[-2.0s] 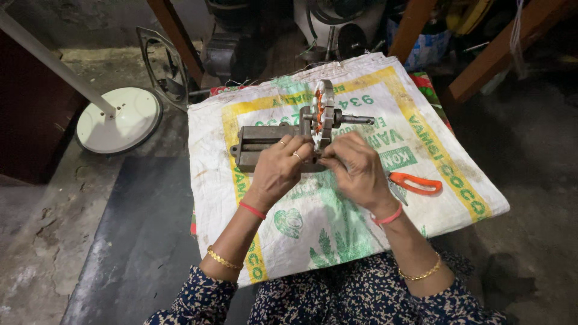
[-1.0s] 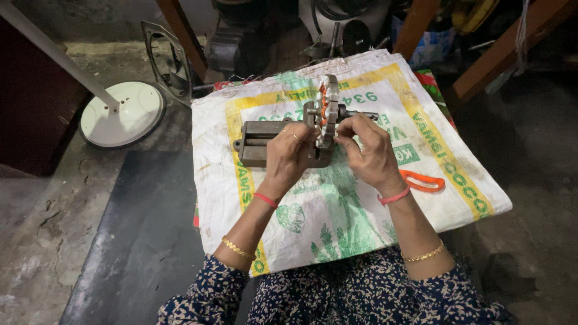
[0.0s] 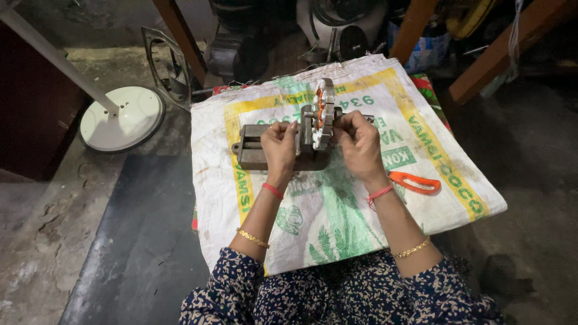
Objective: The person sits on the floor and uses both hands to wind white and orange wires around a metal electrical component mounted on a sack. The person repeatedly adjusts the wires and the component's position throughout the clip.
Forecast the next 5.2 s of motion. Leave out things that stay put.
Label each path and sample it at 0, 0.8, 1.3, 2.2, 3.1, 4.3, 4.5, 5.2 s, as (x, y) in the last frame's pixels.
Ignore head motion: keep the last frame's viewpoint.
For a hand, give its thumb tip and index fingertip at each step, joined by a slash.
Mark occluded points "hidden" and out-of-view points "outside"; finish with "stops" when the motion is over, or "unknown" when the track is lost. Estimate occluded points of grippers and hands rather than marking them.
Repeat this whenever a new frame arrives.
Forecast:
left hand: (294, 121)/(295, 131) (295, 140)/(293, 148) (297, 138)/(295, 147) (297, 141)/(293, 148) (294, 140)/(289, 150) (301, 152)/(307, 147) (299, 155)/(309, 145) (306, 149)/(308, 145)
right hand: (336, 130)/(338, 127) (310, 107)/(311, 86) (314, 107)/(312, 86) (307, 115)/(316, 91) (295, 127)/(328, 76) (305, 160)/(302, 152) (313, 160)/(310, 153) (342, 136)/(345, 136)

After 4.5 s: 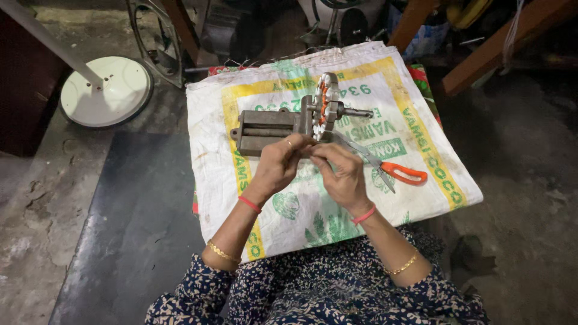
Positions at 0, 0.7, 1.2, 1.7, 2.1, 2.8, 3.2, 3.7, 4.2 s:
left hand: (301, 151)/(311, 143) (308, 146)/(311, 143) (308, 121)/(308, 125) (303, 113)/(302, 121) (291, 122)/(286, 130) (301, 183)/(291, 188) (314, 157)/(320, 149) (309, 146)/(315, 142) (315, 129)/(311, 131)
right hand: (315, 158)/(313, 151) (344, 136)/(347, 136) (342, 125)/(345, 121) (342, 126)/(345, 121) (341, 130)/(343, 129) (308, 159)/(307, 151) (320, 162)/(321, 159) (342, 138)/(345, 138) (341, 134)/(346, 136)

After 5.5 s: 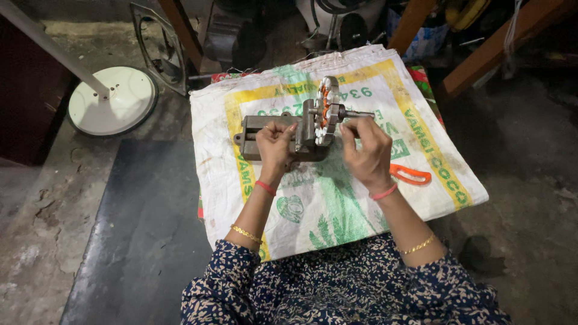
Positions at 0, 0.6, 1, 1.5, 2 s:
left hand: (293, 126)/(289, 132) (301, 174)/(293, 179) (309, 151)/(317, 142) (313, 148)/(317, 143) (309, 144)/(314, 141)
right hand: (343, 129)/(345, 129) (310, 161)/(306, 152) (314, 164)/(317, 159) (338, 140)/(341, 141) (342, 137)/(348, 139)

